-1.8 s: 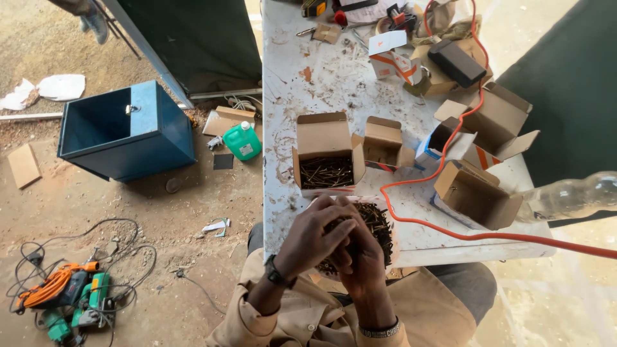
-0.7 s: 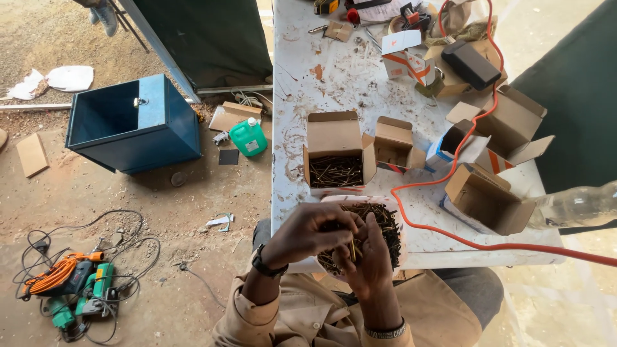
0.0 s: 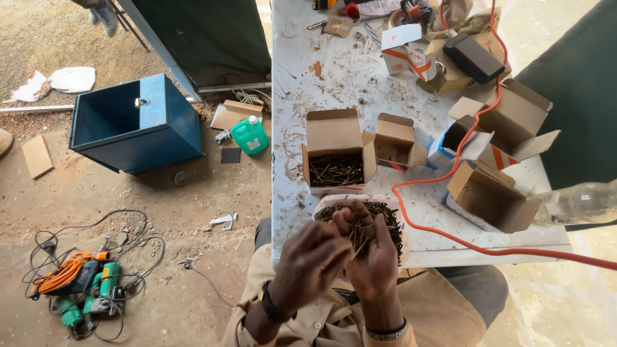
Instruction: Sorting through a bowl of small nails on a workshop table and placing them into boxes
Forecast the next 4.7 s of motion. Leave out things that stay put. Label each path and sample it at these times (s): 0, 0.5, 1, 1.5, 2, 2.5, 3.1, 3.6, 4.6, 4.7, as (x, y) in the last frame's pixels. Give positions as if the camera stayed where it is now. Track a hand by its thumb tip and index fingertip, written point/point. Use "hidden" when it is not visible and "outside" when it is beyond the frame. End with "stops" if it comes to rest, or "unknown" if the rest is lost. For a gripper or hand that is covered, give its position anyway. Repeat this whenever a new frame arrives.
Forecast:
handful of brass nails: (360, 236) (355, 235) (357, 237) (363, 234) (359, 230) (356, 228) hidden hidden (323, 167) (320, 167)
left hand: (354, 250)/(346, 248) (347, 255)/(347, 249) (343, 236)/(344, 233) (357, 256)/(355, 236) (351, 240)/(352, 227) (347, 244)/(353, 220) (369, 251)/(366, 218) (376, 267)/(373, 227) (325, 183)/(296, 150) (321, 184)/(298, 153)
right hand: (381, 217)/(356, 203) (383, 216)/(360, 201) (381, 217)/(352, 202) (380, 221)/(369, 211) (374, 218)/(366, 219) (360, 224)/(363, 215) (373, 224)/(353, 209) (359, 227)/(341, 218) (332, 163)/(321, 151) (329, 155)/(313, 151)

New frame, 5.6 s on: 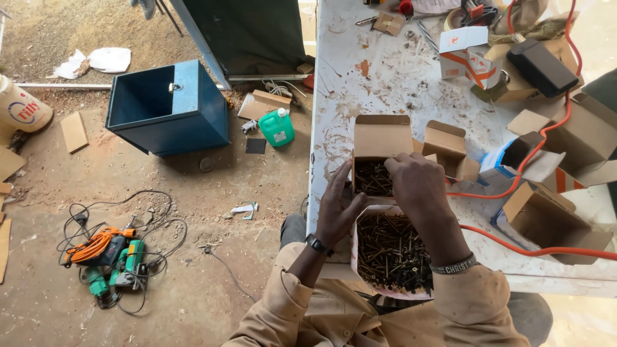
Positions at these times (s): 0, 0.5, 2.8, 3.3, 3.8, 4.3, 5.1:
small bunch of brass nails: hidden hidden hidden hidden (437, 255) (434, 265) (430, 279)
left hand: (363, 194)/(349, 162) (364, 195)/(349, 164) (369, 194)/(355, 176) (362, 201)/(353, 179) (358, 198)/(347, 174) (349, 203)/(347, 175) (352, 227)/(356, 215)
right hand: (398, 176)/(394, 173) (383, 169)/(392, 166) (426, 254)/(426, 263) (398, 269)/(392, 254) (447, 255)/(435, 257) (407, 254)/(404, 253) (425, 254)/(421, 271)

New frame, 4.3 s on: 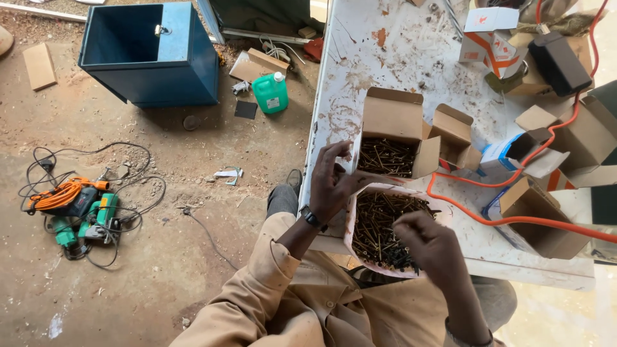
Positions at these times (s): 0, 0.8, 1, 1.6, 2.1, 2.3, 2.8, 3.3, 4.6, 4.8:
small bunch of brass nails: (425, 242) (418, 255) (417, 254) (416, 251) (416, 249) (416, 242) (417, 233) (418, 225) hidden hidden
left hand: (346, 173)/(348, 143) (346, 198)/(352, 186) (346, 198)/(352, 187) (357, 205)/(357, 189) stops
right hand: (397, 229)/(395, 228) (416, 231)/(410, 246) (407, 244)/(420, 239) (363, 245)/(366, 238) (410, 235)/(407, 235) (410, 229)/(401, 212) (370, 219)/(362, 215) (422, 206)/(411, 208) (382, 217)/(382, 205) (379, 218)/(380, 211)

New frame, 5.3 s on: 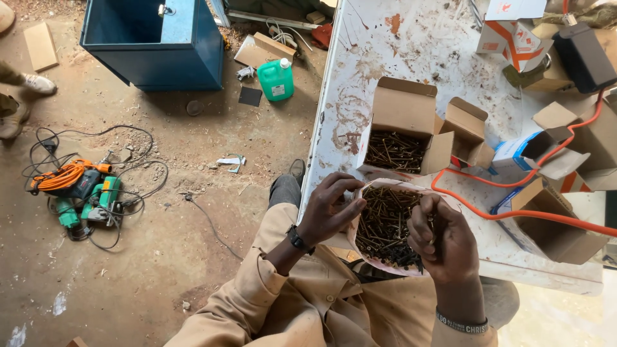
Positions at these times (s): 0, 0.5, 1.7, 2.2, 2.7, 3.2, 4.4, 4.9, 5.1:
small bunch of brass nails: (431, 226) hidden hidden hidden (424, 220) (437, 223) hidden (434, 242) (434, 243)
right hand: (444, 206)/(428, 211) (385, 223)/(387, 210) (384, 211)/(380, 205) (373, 211)/(369, 203) (424, 204)/(413, 204) (439, 207)/(429, 205) (398, 230)/(404, 232) (432, 228)/(424, 224) (438, 234)/(422, 221)

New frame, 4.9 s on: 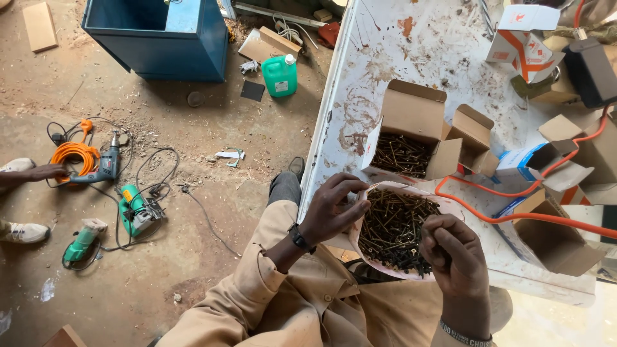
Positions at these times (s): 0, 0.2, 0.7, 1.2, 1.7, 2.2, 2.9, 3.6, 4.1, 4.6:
small bunch of brass nails: (439, 247) (439, 248) (434, 239) (429, 231) (424, 223) hidden hidden (450, 235) hidden hidden
left hand: (368, 203)/(368, 188) (369, 203)/(368, 189) (369, 204)/(368, 189) (370, 200)/(371, 184) (369, 200)/(370, 184) (370, 201)/(371, 185) (370, 201)/(372, 183) (367, 204)/(371, 188) (377, 227)/(386, 186) (374, 222)/(385, 188)
right hand: (436, 233)/(429, 228) (443, 239)/(428, 225) (401, 225)/(400, 228) (395, 225)/(394, 218) (397, 214)/(398, 208) (395, 203)/(399, 203) (393, 209)/(400, 200) (447, 220)/(443, 224) (428, 230)/(430, 219) (435, 233)/(418, 221)

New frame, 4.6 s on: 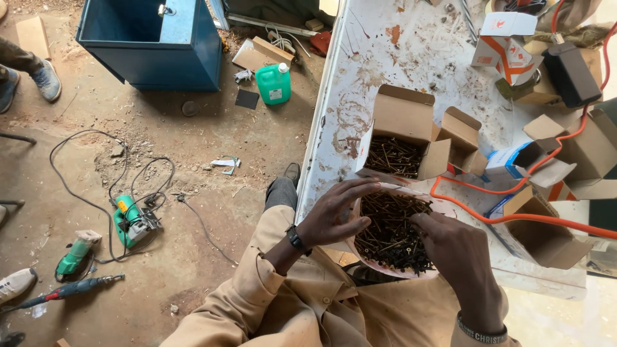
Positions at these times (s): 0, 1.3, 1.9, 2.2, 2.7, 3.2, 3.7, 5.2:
small bunch of brass nails: hidden hidden (432, 237) (431, 238) (443, 250) (438, 233) (433, 219) (417, 233)
left hand: (369, 218)/(378, 185) (360, 215)/(363, 200) stops
right hand: (429, 229)/(412, 218) (399, 234)/(415, 226) (420, 238)/(417, 240) (419, 240)/(426, 238) (451, 239)/(444, 241) (390, 224)/(385, 215) (418, 214)/(418, 214) (389, 229)/(391, 226)

